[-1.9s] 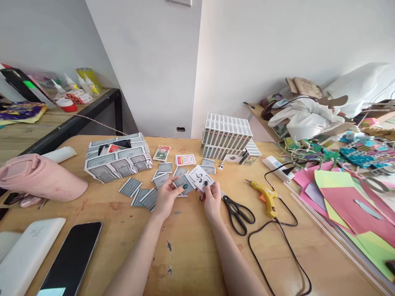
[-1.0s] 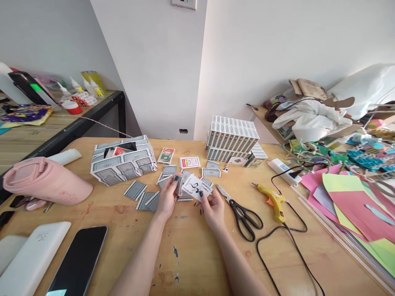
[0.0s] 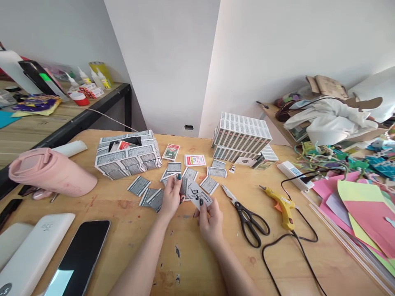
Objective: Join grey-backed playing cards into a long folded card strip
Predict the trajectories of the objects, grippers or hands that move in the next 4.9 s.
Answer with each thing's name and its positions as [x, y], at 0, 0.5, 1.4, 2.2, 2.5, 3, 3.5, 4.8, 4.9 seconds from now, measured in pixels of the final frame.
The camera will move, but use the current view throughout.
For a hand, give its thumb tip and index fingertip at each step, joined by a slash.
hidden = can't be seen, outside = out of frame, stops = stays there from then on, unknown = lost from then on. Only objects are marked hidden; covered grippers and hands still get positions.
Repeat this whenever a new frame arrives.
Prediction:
folded grey-backed card: [183, 187] [185, 187] [186, 194] [188, 195] [189, 196] [192, 198] [180, 189] stops
black-and-white joker card: [198, 195] [203, 193] [205, 196] [204, 198] [203, 198] [204, 198] [194, 186] [191, 184] [193, 187]
left hand: [182, 177]/[181, 183] [184, 180]/[184, 182] [190, 185]/[188, 186] [190, 186]/[188, 189] [191, 187]/[190, 189] [194, 188]/[193, 191] [181, 181]/[179, 182] [183, 182]/[180, 179] [185, 183]/[182, 181]
right hand: [202, 204]/[201, 202] [209, 196]/[207, 194] [209, 197]/[208, 189] [208, 197]/[206, 192] [206, 197]/[205, 191] [205, 198]/[203, 194] [210, 193]/[203, 197] [208, 191]/[212, 181] [208, 190]/[212, 182]

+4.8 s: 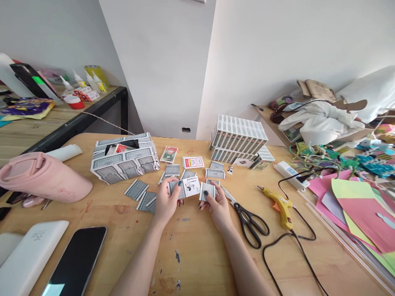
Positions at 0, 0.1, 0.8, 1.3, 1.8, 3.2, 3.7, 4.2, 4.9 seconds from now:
folded grey-backed card: [177, 190] [179, 191] [182, 194] [180, 196] [180, 197] [183, 199] [185, 200] [190, 201] [189, 203]
black-and-white joker card: [190, 187] [192, 189] [196, 194] [195, 197] [194, 198] [196, 200] [197, 200] hidden hidden
folded grey-backed card: [208, 192] [208, 193] [211, 195] [210, 197] [210, 199] [210, 200] [208, 201] [206, 203] [206, 204]
left hand: [182, 184]/[178, 182] [184, 185]/[180, 183] [188, 189]/[186, 187] [187, 190]/[186, 190] [186, 191]/[185, 190] [187, 191]/[186, 190] [189, 192]/[188, 191] [192, 195]/[192, 193] [192, 196]/[192, 194]
right hand: [207, 192]/[211, 183] [207, 192]/[211, 184] [205, 197]/[207, 183] [204, 202]/[204, 189] [204, 202]/[203, 190] [202, 205]/[201, 191] [202, 205]/[200, 191] [200, 206]/[199, 193] [199, 208]/[198, 196]

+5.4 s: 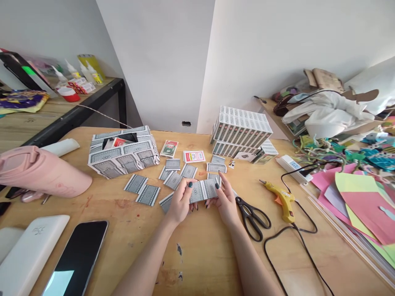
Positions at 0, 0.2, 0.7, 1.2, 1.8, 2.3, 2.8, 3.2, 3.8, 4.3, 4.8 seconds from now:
folded grey-backed card: [196, 192] [196, 190] [191, 196] [190, 196] [184, 200] [174, 195] [170, 193] [171, 193] [172, 194] stops
folded grey-backed card: [211, 188] [211, 185] [205, 189] [205, 189] [200, 198] [189, 189] [185, 189] [185, 190] [186, 192] [188, 193] [188, 195]
red and yellow printed card: [194, 156] [194, 156] [194, 156] [194, 156] [194, 156] [198, 156] [208, 183] [207, 186] [208, 189] [210, 192] [208, 193]
left hand: [193, 185]/[197, 184] [191, 184]/[192, 177] [197, 188]/[195, 190] [196, 187]/[194, 192] [191, 192]/[189, 186] [179, 186]/[176, 184] [175, 186]/[172, 182] [176, 186]/[172, 183] [176, 187]/[173, 184] [178, 188]/[176, 184] [179, 189]/[176, 184]
right hand: [216, 187]/[218, 173] [216, 187]/[217, 175] [208, 193]/[208, 176] [208, 192]/[208, 176] [201, 156]/[205, 156] [206, 152]/[208, 153] [214, 185]/[212, 189] [213, 188]/[211, 192] [212, 191]/[211, 196] [213, 194]/[212, 196] [211, 194]/[214, 208]

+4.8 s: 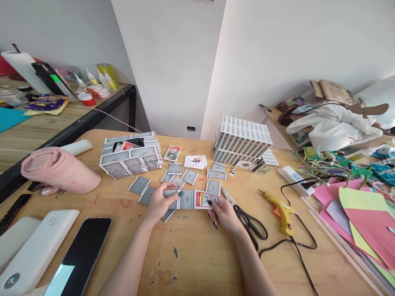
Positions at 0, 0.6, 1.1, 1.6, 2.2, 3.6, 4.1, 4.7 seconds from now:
red and yellow printed card: [206, 200] [206, 201] [207, 202] [207, 202] [204, 195] [201, 193] [201, 197] [199, 201]
folded grey-backed card: [213, 187] [213, 187] [213, 187] [213, 187] [213, 187] [216, 197] [214, 200] [213, 202]
right hand: [210, 201]/[212, 214] [207, 201]/[210, 216] [204, 201]/[207, 219] [204, 201]/[206, 219] [215, 198]/[213, 183] [212, 206]/[212, 187] [207, 210]/[207, 189] [207, 213]/[205, 194]

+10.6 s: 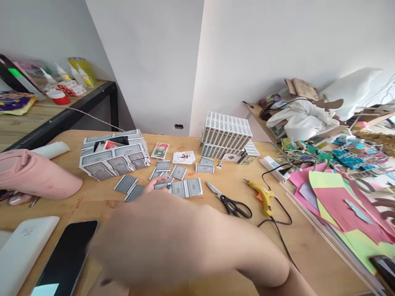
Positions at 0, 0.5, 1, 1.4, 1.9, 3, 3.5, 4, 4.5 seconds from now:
folded grey-backed card: [163, 187] [159, 188] [165, 194] [165, 201] [167, 201] [167, 201] [167, 201] [167, 201] hidden
folded grey-backed card: [178, 189] [175, 181] [180, 190] [180, 194] stops
folded grey-backed card: [194, 187] [188, 174] [193, 186] [191, 188] stops
folded grey-backed card: hidden [158, 217] [170, 226] stops
colourful joker card: [184, 157] [184, 157] [184, 157] [184, 157] [185, 156] [199, 170] [191, 173] [189, 174] [199, 169]
folded grey-backed card: [164, 177] [164, 177] [164, 177] [164, 177] [160, 182] [167, 175] [170, 174] [176, 179] [179, 179]
left hand: [170, 185]/[168, 180] [164, 185]/[163, 177] [166, 189]/[165, 186] [165, 190]/[168, 188] [164, 187]/[163, 177] [169, 175]/[164, 165] [167, 167]/[170, 167] [172, 169]/[177, 180] [176, 171]/[177, 183]

